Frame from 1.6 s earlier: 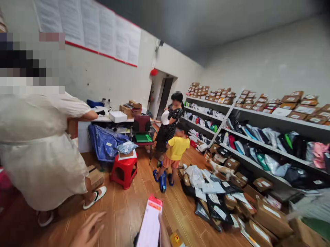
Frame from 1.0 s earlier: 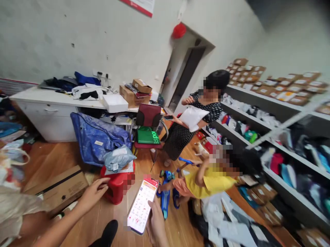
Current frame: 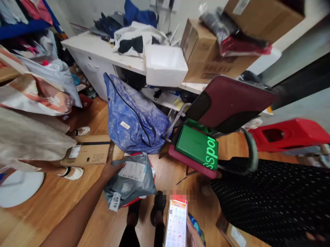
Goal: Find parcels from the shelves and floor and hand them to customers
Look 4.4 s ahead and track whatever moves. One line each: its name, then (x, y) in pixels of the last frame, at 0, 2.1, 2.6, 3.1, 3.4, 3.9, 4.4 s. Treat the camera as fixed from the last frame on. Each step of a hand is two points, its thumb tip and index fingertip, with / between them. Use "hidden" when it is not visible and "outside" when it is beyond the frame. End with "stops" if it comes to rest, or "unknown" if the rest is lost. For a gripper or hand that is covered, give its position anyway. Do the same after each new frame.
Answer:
smartphone: (177, 223) (125, 213) (126, 209) (123, 232) (127, 234) (151, 217) (153, 197)
grey plastic mailer parcel: (130, 180) hidden hidden hidden hidden (100, 205) (100, 205)
flat brown cardboard parcel with white label: (127, 170) (127, 170) (127, 170) (127, 170) (127, 170) (134, 175) (129, 171)
right hand: (188, 219)/(181, 213) (142, 203)/(138, 196) (142, 198)/(138, 192) (140, 226)/(136, 210) (148, 230)/(144, 213) (187, 181)/(183, 180) (197, 172)/(195, 172)

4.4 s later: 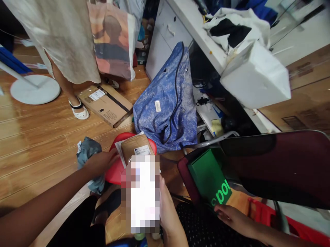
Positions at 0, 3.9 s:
smartphone: (144, 194) (137, 194)
right hand: (218, 215)/(215, 213) (159, 197)/(158, 189)

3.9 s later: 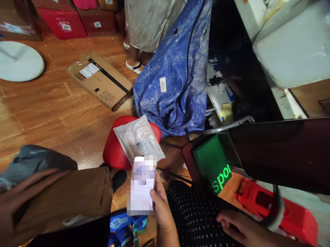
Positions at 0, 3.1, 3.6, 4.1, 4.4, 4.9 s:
smartphone: (142, 185) (143, 181) (150, 168) (164, 194) (168, 190) outside
grey plastic mailer parcel: (37, 167) hidden hidden hidden (135, 157) (133, 157)
right hand: (167, 190)/(165, 180) (139, 171)/(145, 161) (147, 164)/(153, 155) (159, 192)/(163, 183) (162, 184)/(164, 178) (178, 243)/(173, 218)

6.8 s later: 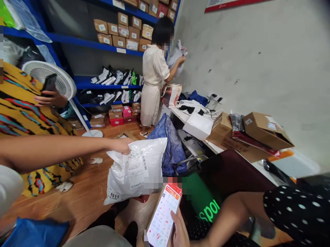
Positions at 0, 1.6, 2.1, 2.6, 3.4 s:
smartphone: (164, 215) (126, 177) (129, 172) (141, 178) (145, 187)
white plastic mailer parcel: (137, 169) (130, 147) (129, 153) (129, 159) (140, 156)
left hand: (125, 152)/(133, 152) (128, 138)/(124, 141) unknown
right hand: (172, 208)/(169, 197) (139, 161)/(132, 158) (134, 159)/(137, 154) (154, 158)/(144, 160) (156, 168)/(146, 167)

